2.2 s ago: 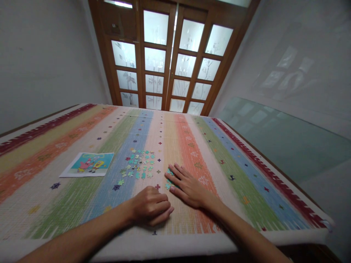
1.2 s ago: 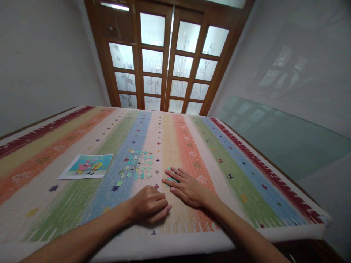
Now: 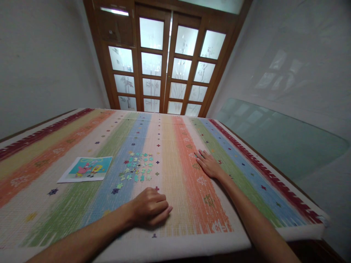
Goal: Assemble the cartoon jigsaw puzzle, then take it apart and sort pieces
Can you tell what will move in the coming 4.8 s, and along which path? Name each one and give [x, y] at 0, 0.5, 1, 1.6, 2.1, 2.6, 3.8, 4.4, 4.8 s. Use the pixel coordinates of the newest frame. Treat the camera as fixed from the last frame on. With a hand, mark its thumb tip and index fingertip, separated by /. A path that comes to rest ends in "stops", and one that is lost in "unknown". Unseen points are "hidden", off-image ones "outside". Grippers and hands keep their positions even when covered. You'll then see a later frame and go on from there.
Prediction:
pile of colorful puzzle pieces: [201, 157] [204, 157] [204, 159] [207, 159] [209, 159] [207, 159] [205, 157] [207, 158] [207, 157]
right hand: [196, 160]/[193, 154] [198, 160]/[196, 154] [207, 153]/[201, 150] [212, 153]/[208, 146] [212, 167]/[210, 154] [210, 162]/[208, 156] [205, 161]/[202, 152] [215, 163]/[209, 151] [213, 161]/[209, 153]

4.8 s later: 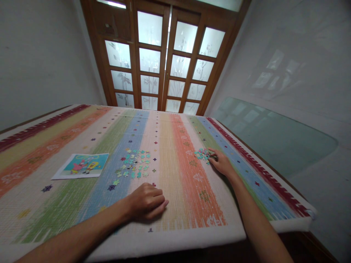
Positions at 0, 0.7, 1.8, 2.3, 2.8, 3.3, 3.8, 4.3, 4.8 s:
small turquoise puzzle piece: hidden hidden hidden hidden hidden hidden [141, 158] [160, 175] [160, 174]
left hand: [166, 201]/[157, 210] [166, 201]/[157, 210] [152, 167]/[156, 166] [131, 158]/[134, 159] [135, 157]/[137, 157] [136, 157]/[137, 158] [140, 157]/[139, 159] [158, 174]/[158, 177] [154, 170]/[154, 171]
right hand: [209, 158]/[206, 150] [205, 157]/[201, 153] [179, 168]/[177, 166] [172, 162]/[169, 163] [173, 163]/[171, 166] [172, 164]/[170, 167] [170, 166]/[167, 167] [160, 178]/[157, 176] [161, 177]/[159, 176]

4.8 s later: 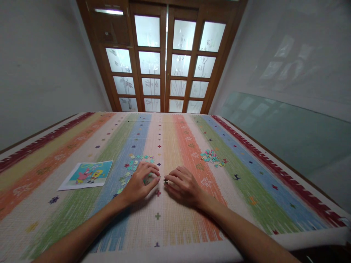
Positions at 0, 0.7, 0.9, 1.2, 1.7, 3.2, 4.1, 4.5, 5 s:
small turquoise puzzle piece: hidden hidden hidden [142, 167] [163, 181] [169, 181] stops
left hand: [158, 177]/[159, 178] [139, 169]/[140, 168] [140, 168]/[140, 168] [141, 167]/[140, 168] [161, 180]/[163, 178] [165, 195]/[172, 186] [130, 174]/[139, 172] [131, 175]/[136, 174] [140, 174]/[139, 175]
right hand: [166, 184]/[164, 183] [170, 182]/[169, 178] [171, 181]/[170, 180] [171, 180]/[169, 179] [165, 187]/[162, 182] [172, 180]/[171, 181] [173, 181]/[170, 185] stops

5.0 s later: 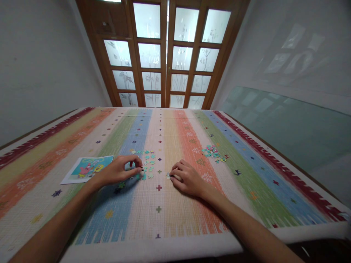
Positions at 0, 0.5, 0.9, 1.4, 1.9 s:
small turquoise puzzle piece: [143, 168] [166, 179] [176, 172] [173, 176] [173, 176]
left hand: [141, 169]/[140, 170] [166, 181]/[164, 183] [165, 186]/[172, 183] [168, 195]/[175, 190] [167, 196]/[175, 190]
right hand: [172, 177]/[170, 179] [167, 183]/[163, 180] [177, 171]/[175, 171] [177, 175]/[175, 176] [176, 176]/[174, 178]

